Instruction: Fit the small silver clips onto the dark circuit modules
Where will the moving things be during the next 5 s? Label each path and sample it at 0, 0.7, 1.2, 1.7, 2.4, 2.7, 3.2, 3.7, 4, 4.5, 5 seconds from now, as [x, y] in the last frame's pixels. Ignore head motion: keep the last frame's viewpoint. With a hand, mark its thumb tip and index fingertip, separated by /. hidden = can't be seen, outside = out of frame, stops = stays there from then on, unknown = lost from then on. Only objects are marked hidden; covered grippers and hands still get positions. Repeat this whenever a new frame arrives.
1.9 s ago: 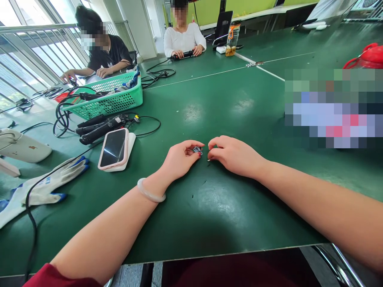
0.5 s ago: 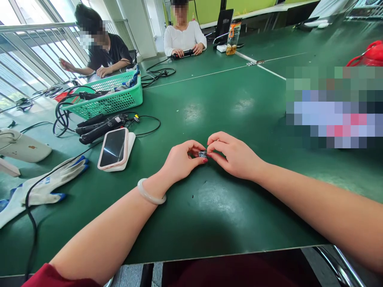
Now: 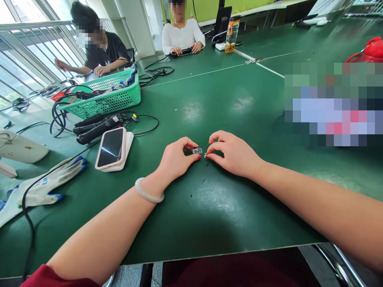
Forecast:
dark circuit module: [197, 151] [196, 150] [196, 152] [199, 154] [197, 150] [197, 151] [201, 151] [203, 153] [204, 155] [202, 149] [202, 150]
left hand: [201, 156]/[198, 149] [200, 155]/[196, 149] [199, 156]/[196, 150] [206, 159]/[200, 153] [202, 155]/[196, 149] [204, 156]/[195, 151] [209, 158]/[199, 151] [211, 159]/[200, 152] [214, 165]/[199, 154] [207, 154]/[197, 149] [208, 158]/[199, 151]
right hand: [208, 155]/[210, 156] [206, 154]/[207, 154] [207, 150]/[208, 155] [205, 151]/[204, 156] [209, 165]/[206, 164] [209, 156]/[208, 161] [209, 150]/[205, 152] [209, 150]/[205, 152] [210, 155]/[206, 156] [205, 157]/[208, 152] [220, 149]/[211, 151]

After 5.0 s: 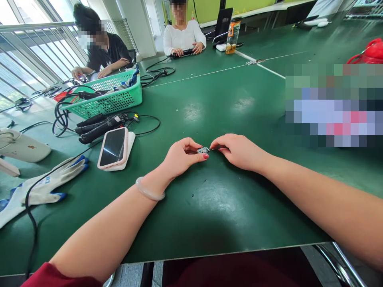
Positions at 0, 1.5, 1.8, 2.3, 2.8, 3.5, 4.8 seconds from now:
left hand: [209, 157]/[200, 150] [210, 159]/[202, 152] [210, 160]/[202, 152] [212, 165]/[202, 157] [210, 155]/[206, 147] [150, 139]/[153, 137] [209, 150]/[213, 144]
right hand: [221, 149]/[212, 151] [214, 149]/[216, 154] [217, 150]/[219, 155] [210, 153]/[208, 157] [208, 154]/[210, 152] [214, 147]/[216, 154] [207, 159]/[205, 155]

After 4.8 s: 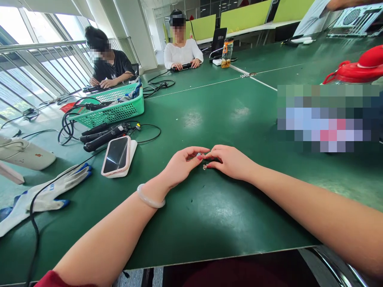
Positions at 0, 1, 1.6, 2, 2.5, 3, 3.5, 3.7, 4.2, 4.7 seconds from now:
small silver clip: [205, 167] [205, 167] [205, 167] [205, 167] [206, 167] [209, 160] stops
left hand: [207, 157]/[210, 152] [200, 161]/[204, 150] [205, 165]/[210, 152] [207, 166]/[211, 150] [198, 158]/[202, 151] [199, 158]/[200, 152] [198, 158]/[200, 152] [199, 158]/[200, 152] stops
right hand: [206, 166]/[203, 162] [211, 157]/[207, 158] [207, 156]/[208, 162] [208, 157]/[210, 162] [207, 163]/[208, 166] [214, 156]/[213, 161] stops

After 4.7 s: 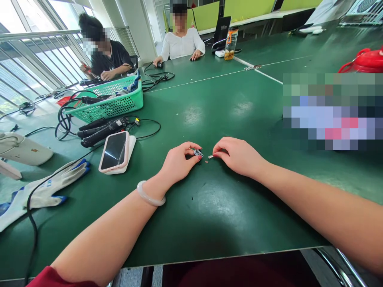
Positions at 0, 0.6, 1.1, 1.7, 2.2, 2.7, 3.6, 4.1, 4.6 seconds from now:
dark circuit module: [198, 154] [200, 154] [199, 154] [198, 154] [198, 153] [203, 157] [197, 154] [202, 158] [197, 145]
small silver clip: [211, 157] [213, 161] [211, 166] [212, 160] [212, 160] [209, 157] hidden hidden hidden
left hand: [201, 157]/[201, 150] [202, 158]/[200, 150] [201, 158]/[200, 151] [201, 158]/[200, 151] [201, 157]/[200, 150] [206, 161]/[203, 154] [201, 159]/[196, 153] [211, 165]/[202, 157] [201, 148]/[196, 144]
right hand: [216, 152]/[215, 157] [217, 150]/[216, 156] [213, 162]/[216, 166] [215, 155]/[217, 161] [215, 156]/[212, 158] [212, 155]/[212, 159] [209, 158]/[210, 163] [208, 155]/[207, 159] [211, 153]/[210, 155]

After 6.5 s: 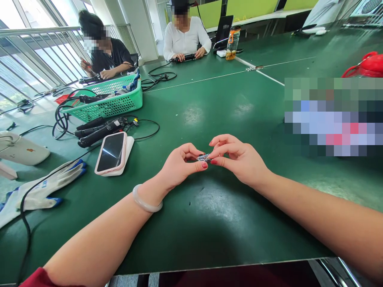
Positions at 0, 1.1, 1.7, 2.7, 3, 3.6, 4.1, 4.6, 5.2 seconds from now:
dark circuit module: [203, 158] [202, 154] [203, 158] [203, 162] [204, 160] [189, 149] hidden hidden hidden
left hand: [211, 166]/[200, 159] [208, 159]/[197, 155] [208, 163]/[200, 158] [212, 172]/[201, 163] [210, 168]/[201, 159] [188, 150]/[190, 143] [147, 146]/[149, 144] stops
right hand: [210, 161]/[209, 160] [216, 154]/[208, 149] [214, 157]/[214, 162] [211, 160]/[209, 165] [213, 159]/[207, 157] [207, 156]/[211, 156] [220, 144]/[222, 152] stops

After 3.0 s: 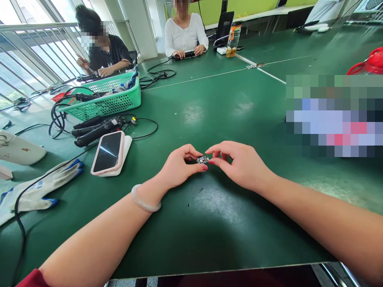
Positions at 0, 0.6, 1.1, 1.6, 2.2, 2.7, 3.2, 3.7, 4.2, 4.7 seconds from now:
dark circuit module: [203, 160] [187, 149] hidden hidden hidden hidden hidden hidden hidden hidden
left hand: [209, 169]/[200, 160] [187, 150]/[189, 143] [145, 146]/[147, 144] [146, 147]/[148, 145] [145, 145]/[147, 143] [157, 140]/[161, 138] [197, 152]/[202, 146] [194, 151]/[199, 152] [198, 161]/[202, 150] [201, 162]/[203, 151]
right hand: [212, 160]/[207, 158] [207, 156]/[210, 156] [220, 144]/[222, 153] [219, 145]/[222, 154] [219, 146]/[221, 154] [212, 154]/[214, 161] [204, 167]/[199, 158] [208, 162]/[209, 166] [213, 154]/[205, 157] [210, 152]/[208, 154]

